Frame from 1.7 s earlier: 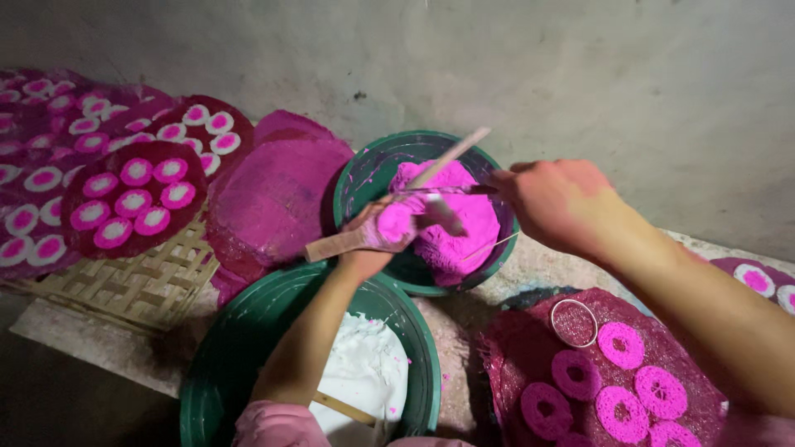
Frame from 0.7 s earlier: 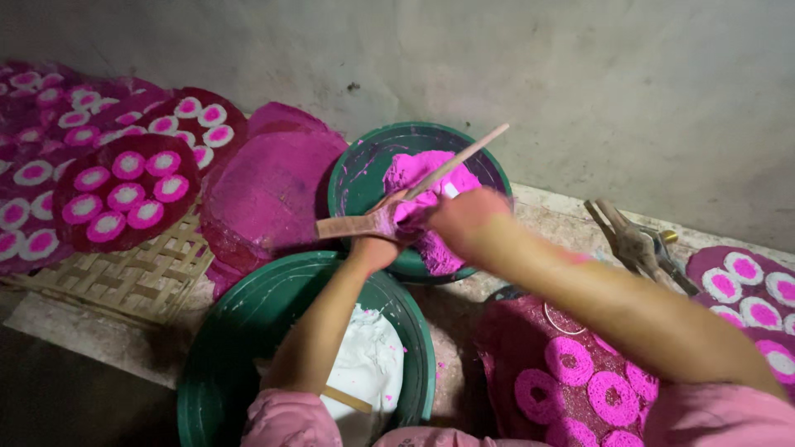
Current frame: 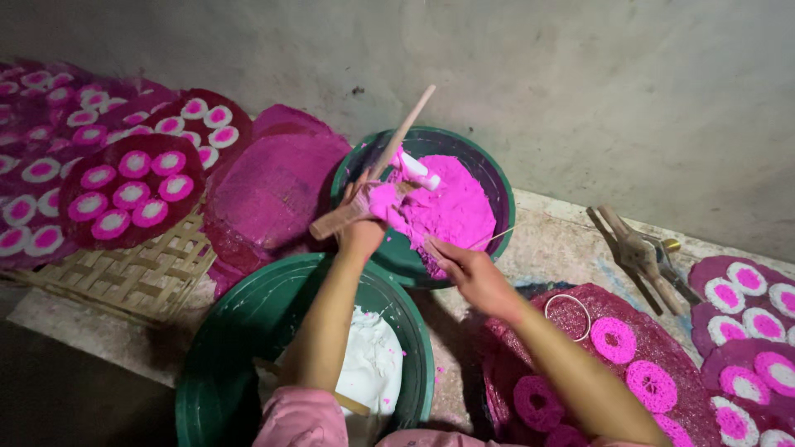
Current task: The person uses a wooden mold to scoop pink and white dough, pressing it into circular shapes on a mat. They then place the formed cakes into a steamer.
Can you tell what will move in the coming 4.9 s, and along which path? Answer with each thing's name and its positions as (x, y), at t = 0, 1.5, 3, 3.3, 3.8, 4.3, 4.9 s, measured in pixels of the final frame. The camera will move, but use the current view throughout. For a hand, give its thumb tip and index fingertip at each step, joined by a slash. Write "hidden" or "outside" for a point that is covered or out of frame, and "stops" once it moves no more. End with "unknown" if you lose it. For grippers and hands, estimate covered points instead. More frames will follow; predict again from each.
wooden dough press with pink-stained brass nozzle: (379, 192) outside outside outside outside outside outside
wooden spatula for pink dough: (425, 241) (458, 242) stops
thin white shaping ring: (566, 318) (566, 318) (566, 318) (566, 318) (520, 394) (523, 396) (523, 404)
left hand: (395, 203)/(386, 179) outside/(510, 433) outside/(450, 404) (513, 425)/(485, 363) (521, 428)/(509, 353) (525, 430)/(507, 352) (520, 370)/(553, 342)
right hand: (442, 262)/(430, 239) outside outside outside outside outside outside

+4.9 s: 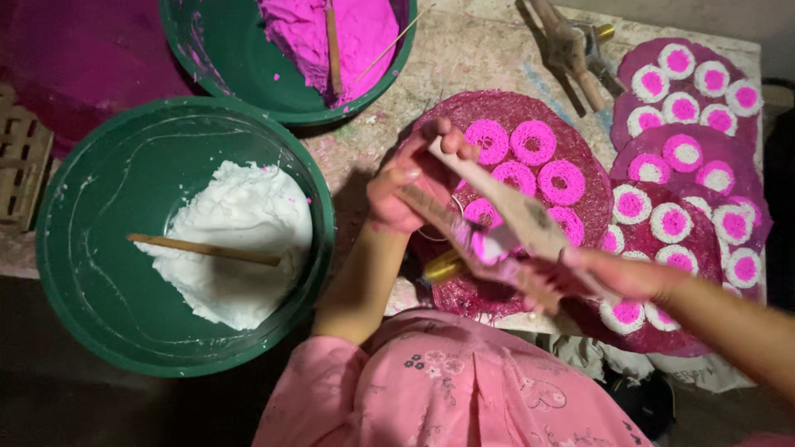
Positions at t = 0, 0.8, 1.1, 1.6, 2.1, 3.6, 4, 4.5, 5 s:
wooden dough press with pink-stained brass nozzle: (503, 233) (462, 192) (472, 176) (460, 198) (623, 147) (466, 45) stops
wooden dough press with white plunger: (573, 52) (573, 52) (573, 52) (573, 52) hidden (601, 8) (492, 190) (463, 188) (511, 199)
thin white shaping ring: (435, 221) (435, 221) (435, 221) (435, 221) (438, 214) hidden hidden hidden (364, 270)
left hand: (406, 176)/(441, 139) (362, 145)/(370, 140) (368, 124)/(386, 125) (363, 141)/(375, 142) (452, 239)/(414, 178) (411, 237)/(391, 210) (364, 117)/(425, 111) (369, 131)/(401, 142) (415, 129)/(440, 124)
right hand: (561, 253)/(525, 272) (502, 204)/(499, 249) (505, 200)/(513, 215) (498, 214)/(500, 238) (685, 194)/(614, 180) (596, 70)/(594, 68) (528, 190)/(517, 233) (498, 199)/(499, 213) (562, 207)/(545, 243)

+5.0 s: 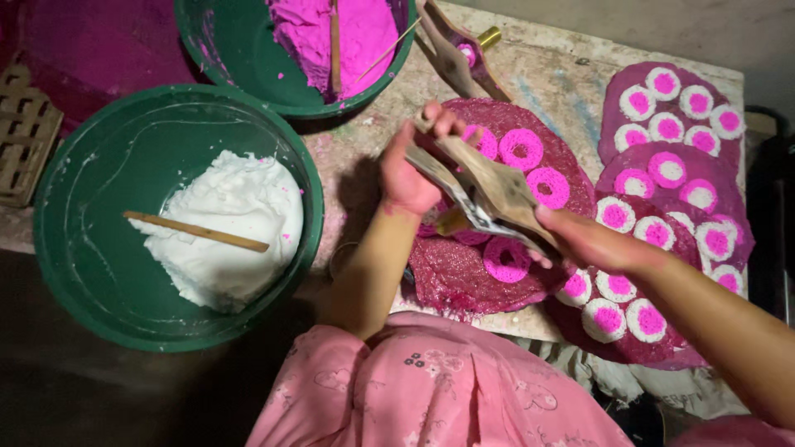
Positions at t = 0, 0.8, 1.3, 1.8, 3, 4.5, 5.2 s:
wooden dough press with white plunger: (493, 196) (504, 195) (554, 239) (559, 229) (588, 216) (45, 220) (41, 245)
wooden spatula for white dough: (196, 231) (196, 231) (196, 231) (196, 231) (196, 231) (182, 220) (177, 265)
left hand: (404, 124)/(428, 121) (409, 116)/(454, 132) (478, 157)/(491, 172) (486, 133)/(508, 153) (499, 281)/(538, 225) (135, 251)/(123, 232) (136, 250)/(79, 230)
right hand: (545, 211)/(529, 247) (535, 217)/(538, 241) (581, 264)/(577, 283) (581, 253)/(568, 278) (593, 280)/(597, 231) (236, 230)/(230, 199) (220, 264)/(232, 258)

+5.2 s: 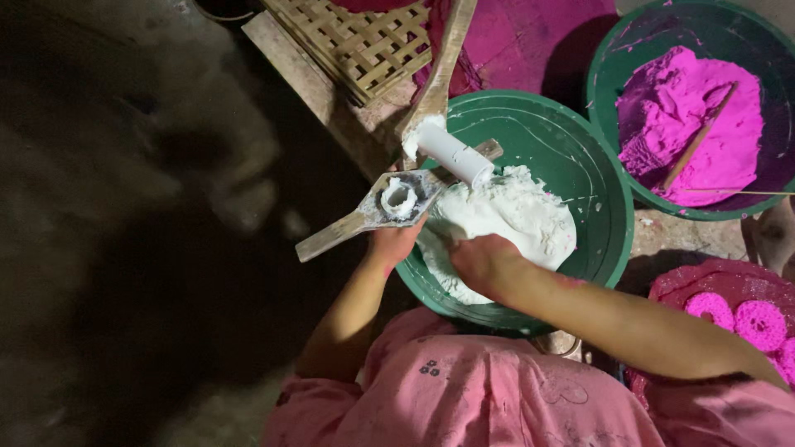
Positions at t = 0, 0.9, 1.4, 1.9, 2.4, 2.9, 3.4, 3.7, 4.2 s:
wooden dough press with white plunger: (410, 174) (480, 226) (480, 200) (462, 175) (489, 204) (456, 136) (443, 119) (528, 165) (681, 410)
wooden spatula for white dough: (441, 238) (496, 225) (546, 212) (556, 207) (524, 206) (499, 206) (484, 219) (513, 260) (513, 260)
left hand: (428, 208)/(407, 167) (506, 265)/(513, 207) (502, 202)/(504, 168) (475, 190)/(460, 142) (495, 224)/(500, 172) (475, 153)/(442, 96) (458, 146)/(417, 87) (505, 224)/(512, 223) (626, 392)/(657, 341)
right hand: (466, 259)/(470, 259) (535, 277)/(526, 257) (633, 248)/(592, 221) (628, 252)/(600, 213) (545, 250)/(535, 221) (529, 245)/(523, 201) (519, 253)/(507, 222) (612, 228)/(629, 154) outside

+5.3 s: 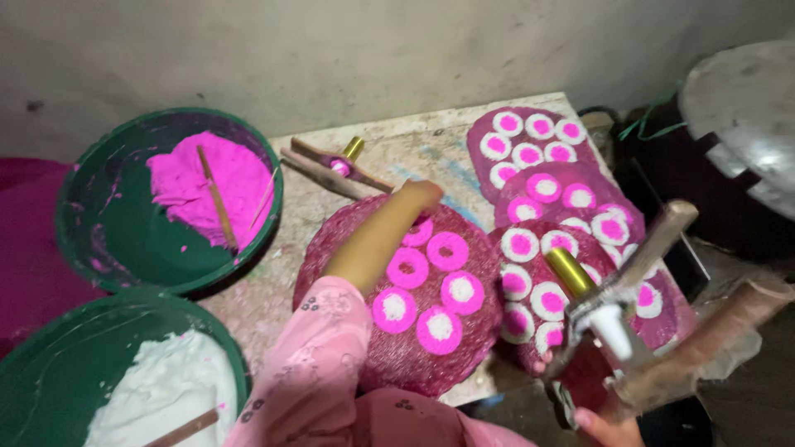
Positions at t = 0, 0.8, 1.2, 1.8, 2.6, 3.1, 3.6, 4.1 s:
wooden dough press with white plunger: (621, 341) (523, 296) (418, 290) (363, 332) (346, 299) (388, 328) (390, 325) (436, 302)
round dark red mesh mat with pink dough rings: (400, 292) (393, 280) (379, 290) stops
left hand: (429, 209)/(438, 200) (323, 276)/(301, 254) (346, 374)/(293, 359) (264, 314)/(283, 274) (246, 279)/(264, 266) (302, 288)/(315, 275) (300, 280)/(318, 276) (355, 251)/(368, 246)
right hand: (579, 411)/(596, 344) (514, 376)/(502, 304) (475, 348)/(441, 309) (475, 304)/(456, 320) (416, 296)/(431, 314) (472, 315)/(473, 344) (461, 322)/(471, 341) (508, 298)/(527, 325)

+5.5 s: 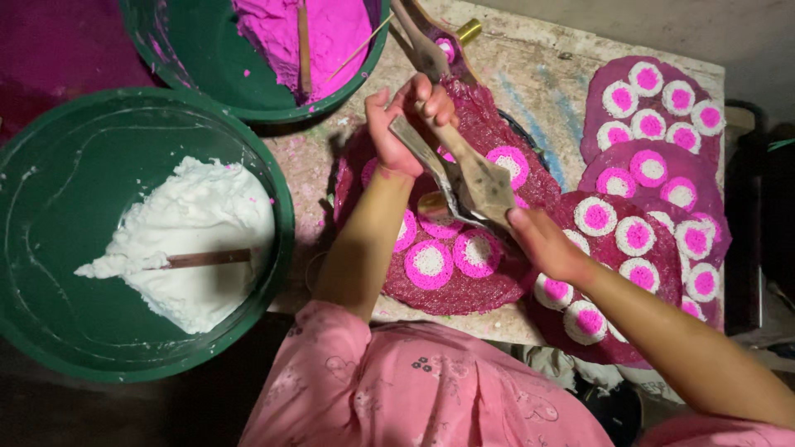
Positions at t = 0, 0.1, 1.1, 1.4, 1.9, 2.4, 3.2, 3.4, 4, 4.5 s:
wooden dough press with white plunger: (478, 186) (488, 187) (542, 177) (584, 71) (534, 85) (537, 94) stops
left hand: (388, 88)/(420, 98) (384, 84)/(429, 87) (476, 79)/(520, 92) (386, 120)/(399, 106) (318, 275)/(320, 261) (403, 324)/(410, 308) (542, 336)/(549, 327) (593, 331)/(599, 325) (610, 304)/(617, 299) (679, 330)/(694, 326)
right hand: (517, 209)/(503, 239) (525, 209)/(505, 245) (580, 205)/(557, 222) (596, 118)/(589, 119) (534, 117)/(574, 93) (761, 374)/(792, 375) outside outside outside outside

